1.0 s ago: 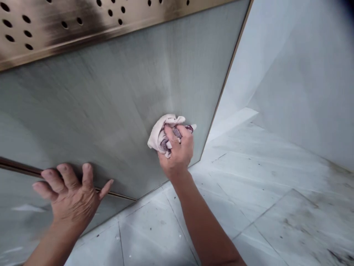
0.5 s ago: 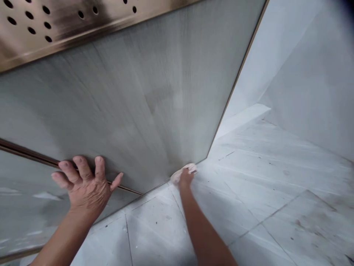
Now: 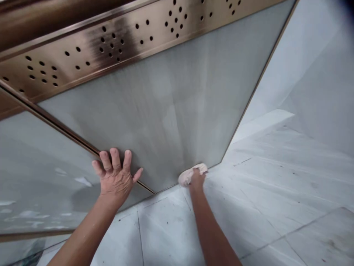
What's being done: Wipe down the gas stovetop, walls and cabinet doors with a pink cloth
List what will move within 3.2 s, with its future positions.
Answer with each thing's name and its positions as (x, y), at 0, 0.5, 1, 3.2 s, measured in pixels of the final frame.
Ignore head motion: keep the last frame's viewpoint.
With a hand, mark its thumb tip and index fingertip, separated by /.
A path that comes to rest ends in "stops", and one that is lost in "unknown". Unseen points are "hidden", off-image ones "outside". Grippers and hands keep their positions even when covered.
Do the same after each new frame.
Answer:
pink cloth: (192, 174) (156, 179) (170, 182) (125, 116)
left hand: (139, 169)/(128, 151) (136, 169)/(129, 153) (137, 168)/(130, 153) (108, 192)/(108, 170)
right hand: (194, 165)/(193, 166) (156, 183)/(162, 176) (175, 175)/(178, 173) (125, 130)/(117, 110)

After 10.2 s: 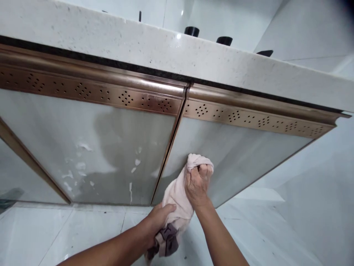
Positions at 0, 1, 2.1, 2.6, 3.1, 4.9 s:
pink cloth: (178, 199) (176, 194) (176, 199) (168, 181) (171, 189) (209, 172)
left hand: (177, 206)/(178, 208) (177, 198)/(176, 200) (177, 202)/(177, 203) (171, 190)/(172, 196) (176, 210)/(173, 214) (205, 198)/(200, 202)
right hand: (189, 171)/(187, 165) (189, 172)/(187, 163) (187, 174)/(186, 167) (167, 155)/(170, 153) (169, 164)/(168, 160) (212, 146)/(208, 147)

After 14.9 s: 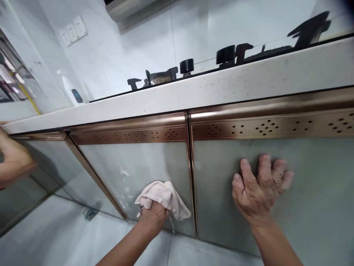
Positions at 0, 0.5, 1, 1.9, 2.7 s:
pink cloth: (162, 197) (160, 189) (161, 189) (162, 189) hidden

